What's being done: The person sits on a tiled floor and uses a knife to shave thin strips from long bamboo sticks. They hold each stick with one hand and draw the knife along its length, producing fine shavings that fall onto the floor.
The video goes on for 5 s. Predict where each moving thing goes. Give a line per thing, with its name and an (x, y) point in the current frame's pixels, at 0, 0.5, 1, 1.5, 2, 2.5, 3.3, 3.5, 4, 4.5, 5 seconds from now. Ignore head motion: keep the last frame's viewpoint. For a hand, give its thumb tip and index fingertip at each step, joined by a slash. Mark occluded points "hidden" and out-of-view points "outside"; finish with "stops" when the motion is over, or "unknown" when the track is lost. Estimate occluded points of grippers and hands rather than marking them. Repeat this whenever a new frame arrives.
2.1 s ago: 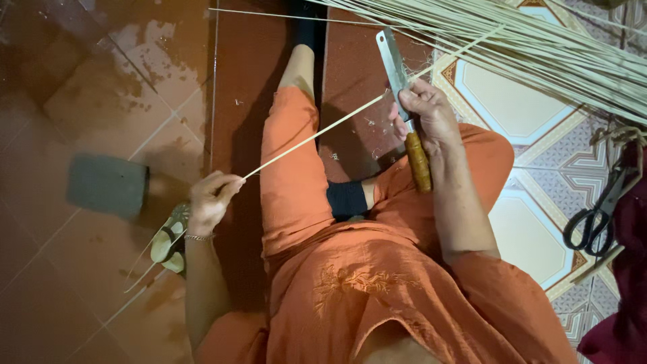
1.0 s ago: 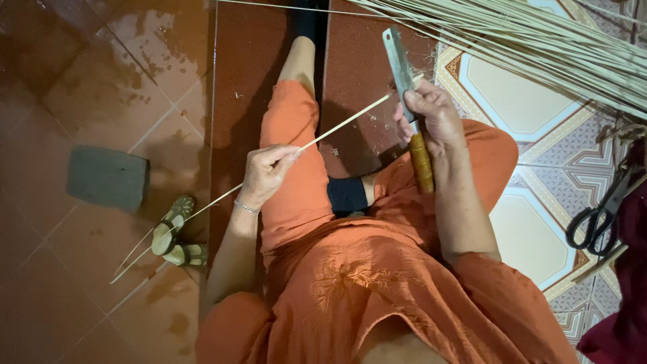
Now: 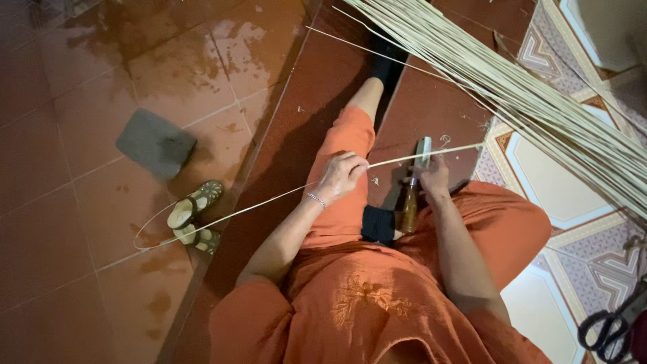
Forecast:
knife with wooden handle: (416, 180) (416, 181) (416, 181) (416, 181) (416, 181) (424, 182) (418, 204) (416, 207) (427, 197) (450, 188) (455, 187)
thin flexible bamboo strip: (283, 195) (295, 177) (265, 117) (360, 56) (326, 9) (462, 85) (438, 144) (437, 149) (452, 150) (461, 154) (462, 155)
left hand: (364, 166)/(364, 166) (359, 170)/(359, 170) (375, 142)/(374, 146) (425, 144)/(428, 131) (365, 80)/(372, 63) (409, 148)/(412, 151) (368, 193)/(373, 195) (363, 202)/(368, 202) (339, 209)/(345, 207) (307, 210)/(314, 206) (270, 195)/(275, 194)
right hand: (415, 165)/(422, 151) (444, 167)/(447, 166) (441, 185)/(429, 180) (452, 177)/(441, 169) (424, 170)/(443, 158) (432, 165)/(429, 169) (407, 183)/(402, 173) (404, 184)/(399, 178) (420, 174)/(420, 172) (442, 167)/(444, 164) (450, 162)/(451, 160)

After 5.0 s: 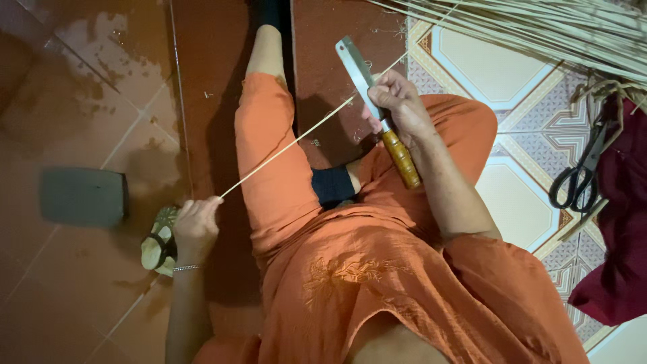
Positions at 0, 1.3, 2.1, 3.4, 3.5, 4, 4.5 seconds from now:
knife with wooden handle: (380, 116) (388, 120) (440, 109) (388, 116) (394, 115) (412, 114) (380, 125)
thin flexible bamboo strip: (382, 75) (344, 112) (328, 108) (318, 110) (307, 115) (291, 117) (332, 114)
left hand: (215, 202)/(218, 199) (290, 140)/(294, 137) (241, 132)/(241, 131) (288, 117)/(287, 120) (275, 122)/(273, 125) (227, 133)/(224, 133) (338, 115)/(336, 109)
right hand: (371, 89)/(373, 86) (385, 101)/(385, 99) (431, 87)/(433, 87) (378, 96)/(377, 95) (384, 93)/(384, 92) (404, 90)/(408, 91) (371, 106)/(370, 103)

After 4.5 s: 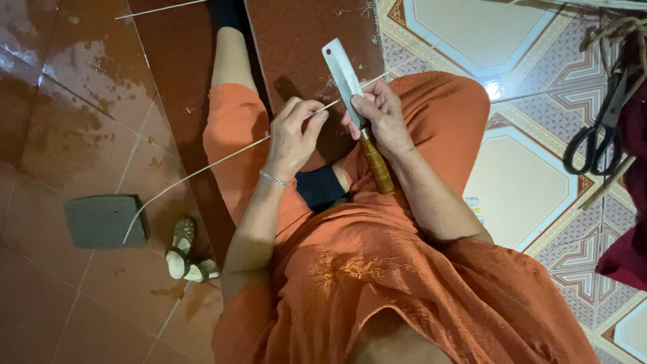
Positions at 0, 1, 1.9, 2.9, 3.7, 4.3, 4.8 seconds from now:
knife with wooden handle: (359, 119) (401, 97) (342, 141) (343, 144) (378, 115) (364, 134) (407, 99)
thin flexible bamboo strip: (315, 111) (280, 122) (301, 120) (310, 131) (284, 147) (291, 151) (266, 158)
left hand: (322, 112)/(318, 106) (231, 143)/(227, 147) (297, 121)/(301, 121) (304, 140)/(303, 137) (253, 171)/(253, 165) (299, 144)/(298, 145) (259, 163)/(258, 163)
right hand: (356, 97)/(355, 93) (404, 69)/(410, 70) (334, 122)/(321, 98) (336, 124)/(334, 115) (378, 92)/(381, 86) (359, 110)/(357, 102) (410, 73)/(414, 70)

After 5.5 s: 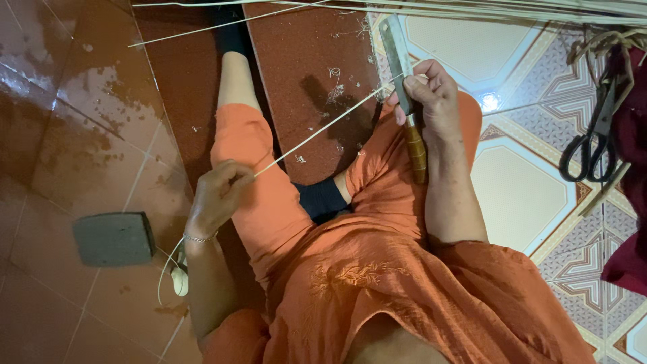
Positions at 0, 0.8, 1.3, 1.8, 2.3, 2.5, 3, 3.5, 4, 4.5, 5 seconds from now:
knife with wooden handle: (407, 104) (453, 79) (340, 142) (341, 137) (341, 137) (341, 137) (354, 126) (344, 138) (351, 151) (396, 131) (453, 111)
thin flexible bamboo strip: (253, 177) (213, 168) (262, 127) (271, 165) (280, 148) (274, 134) (285, 130) (290, 149) (299, 150) (295, 154) (287, 150)
left hand: (248, 178)/(248, 175) (205, 177)/(204, 176) (278, 101)/(279, 99) (335, 110)/(329, 88) (261, 163)/(263, 164) (270, 144)/(272, 144) (288, 128)/(288, 125) (298, 149)/(299, 143) (313, 146)/(315, 141) (286, 160)/(288, 157) (239, 171)/(241, 169)
right hand: (408, 77)/(410, 76) (459, 47)/(463, 23) (329, 118)/(327, 101) (344, 93)/(341, 89) (431, 33)/(417, 26) (350, 105)/(359, 87) (349, 106)/(348, 95) (341, 124)/(340, 112) (346, 138)/(346, 127) (390, 117)/(389, 114) (455, 91)/(456, 91)

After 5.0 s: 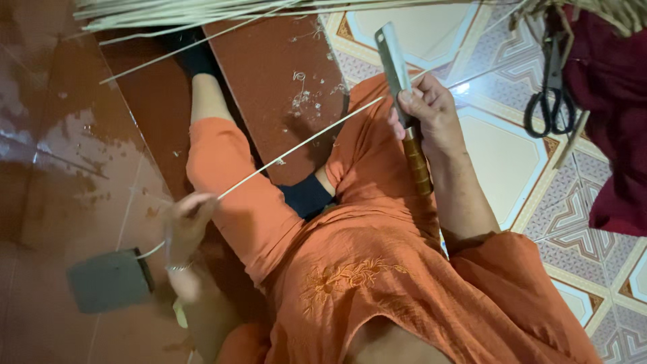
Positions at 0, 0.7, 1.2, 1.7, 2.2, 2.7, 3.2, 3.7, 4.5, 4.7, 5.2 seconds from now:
knife with wooden handle: (405, 113) (329, 126) (336, 137) (347, 136) (347, 136) (347, 136) (347, 136) (347, 136) (347, 136) (306, 113) (306, 77)
thin flexible bamboo strip: (253, 175) (240, 82) (172, 125) (102, 85) outside outside outside hidden hidden hidden hidden
long straight bamboo strip: (253, 18) (253, 18) (253, 18) (253, 18) (253, 18) (253, 18) (253, 18) (253, 18) (253, 18) (253, 18) outside
left hand: (210, 202)/(213, 200) (215, 183)/(211, 172) (187, 176)/(181, 166) outside unknown
right hand: (404, 94)/(406, 93) (318, 113)/(318, 90) (328, 116)/(335, 93) (302, 214)/(276, 205) (362, 128)/(350, 128) outside outside outside (326, 97)/(338, 81) (325, 98)/(336, 91) (320, 90)/(322, 90)

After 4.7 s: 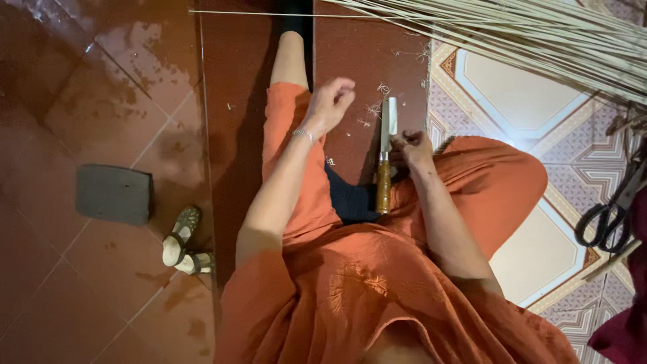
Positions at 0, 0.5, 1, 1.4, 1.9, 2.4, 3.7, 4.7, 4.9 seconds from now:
knife with wooden handle: (385, 155) (413, 137) (456, 137) (412, 189) (395, 201) (429, 196) (429, 196) (429, 194) (410, 200)
long straight bamboo strip: (359, 17) (396, 19) (386, 66) (367, 134) (349, 153) (339, 163) (352, 159) (332, 161) (355, 154)
left hand: (350, 94)/(350, 84) (351, 32)/(350, 9) (345, 73)/(345, 70) (323, 145)/(322, 142) (339, 157)/(336, 155) (298, 177)/(298, 177) (340, 160)/(340, 159) (310, 162)/(308, 163) (350, 155)/(347, 156)
right hand: (393, 134)/(405, 131) (397, 130)/(398, 131) (415, 123)/(415, 106) (373, 148)/(372, 132) (366, 157)/(365, 147) (391, 149)/(390, 140) (383, 155)/(384, 145) (383, 151)/(387, 142) (369, 158)/(371, 148)

